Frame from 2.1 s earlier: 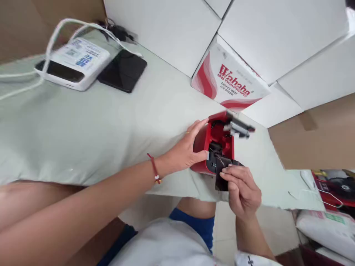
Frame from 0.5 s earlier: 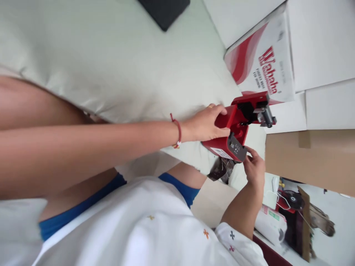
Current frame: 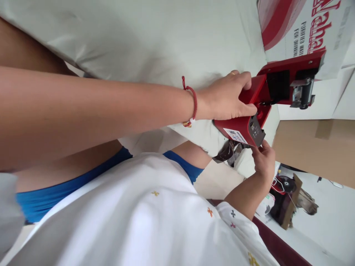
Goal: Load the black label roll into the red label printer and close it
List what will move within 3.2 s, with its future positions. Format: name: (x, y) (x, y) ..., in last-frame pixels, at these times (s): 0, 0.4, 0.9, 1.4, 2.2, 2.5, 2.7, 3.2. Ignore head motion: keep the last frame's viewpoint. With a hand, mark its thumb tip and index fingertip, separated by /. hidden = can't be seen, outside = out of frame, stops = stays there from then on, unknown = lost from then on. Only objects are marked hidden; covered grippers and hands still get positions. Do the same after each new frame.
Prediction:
red label printer with black lid: (255, 109) (256, 109) (257, 106) (257, 99) (261, 106) (261, 111) (259, 112) (252, 113)
black label roll: (236, 151) (261, 152) (255, 124) (255, 133) (262, 135) (274, 126) (274, 126) (264, 129)
left hand: (246, 110)/(247, 96) (247, 111)/(247, 97) (245, 109)/(249, 97) (242, 132)/(251, 140) (237, 131)/(258, 137) (242, 110)/(286, 101) (245, 110)/(276, 103) (245, 110)/(264, 67)
right hand: (248, 143)/(250, 138) (264, 156)/(264, 148) (266, 114)/(263, 105) (251, 115)/(240, 111) (288, 127)/(274, 114) (277, 131)/(264, 120) (274, 130)/(261, 120) (264, 147)/(256, 138)

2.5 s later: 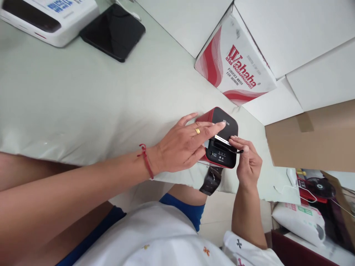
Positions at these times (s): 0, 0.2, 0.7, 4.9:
red label printer with black lid: (218, 137) (217, 138) (214, 139) (211, 134)
black label roll: (230, 149) (230, 149) (221, 154) (219, 138)
left hand: (200, 144)/(227, 127) (202, 142)/(224, 129) (206, 140)/(208, 105) unknown
right hand: (242, 148)/(228, 141) (240, 147)/(227, 141) (231, 168)/(219, 163) (222, 165)/(219, 141)

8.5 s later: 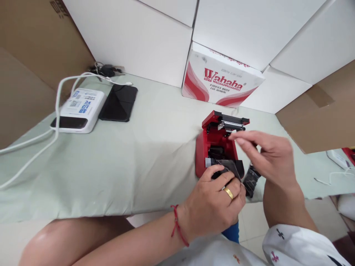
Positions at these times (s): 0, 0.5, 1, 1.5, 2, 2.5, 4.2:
black label roll: (221, 163) (226, 167) (232, 177) (232, 177) (225, 177) (237, 187) (237, 187)
left hand: (240, 191)/(243, 189) (241, 196)/(244, 193) (210, 156)/(219, 148) (206, 156)/(215, 154) (207, 161)/(195, 126) (207, 158)/(197, 130) unknown
right hand: (233, 140)/(225, 135) (235, 150)/(227, 141) (234, 157)/(222, 157) (232, 156)/(220, 156) (233, 185)/(225, 184) (234, 151)/(227, 148) (263, 160)/(261, 156)

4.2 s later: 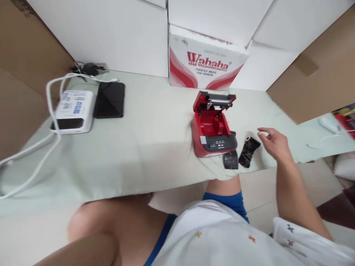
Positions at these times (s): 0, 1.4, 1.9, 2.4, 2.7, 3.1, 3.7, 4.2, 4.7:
black label roll: (249, 151) (215, 137) (216, 139) (221, 146) (223, 135) (223, 135) (220, 149) (218, 143) (221, 138)
right hand: (258, 134)/(256, 131) (214, 130)/(206, 131) (244, 102)/(238, 91) (240, 132)/(223, 122) (240, 132)/(224, 129) (239, 132)/(224, 131) (246, 158)/(222, 147) (227, 134)/(220, 134) (221, 129)/(213, 126)

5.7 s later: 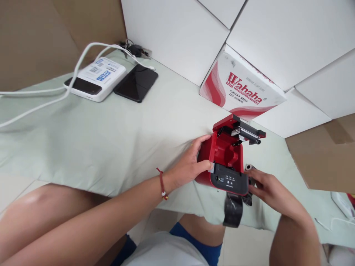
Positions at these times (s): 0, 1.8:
black label roll: (248, 180) (233, 180)
left hand: (213, 166)/(211, 137) (220, 197)/(231, 194)
right hand: (245, 182)/(238, 177) (263, 173)/(239, 155)

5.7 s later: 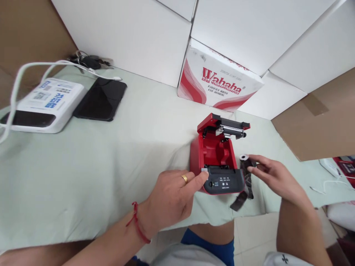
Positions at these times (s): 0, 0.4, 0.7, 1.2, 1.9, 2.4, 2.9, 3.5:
black label roll: hidden (246, 173) (252, 179) (221, 175) (221, 181) (226, 188) (229, 184) (225, 188)
left hand: (188, 183)/(206, 177) (187, 184)/(206, 177) (188, 184)/(207, 177) (191, 186)/(210, 178) (216, 211)/(223, 206) (213, 209)/(223, 204) (197, 174)/(214, 159) (205, 168)/(196, 142)

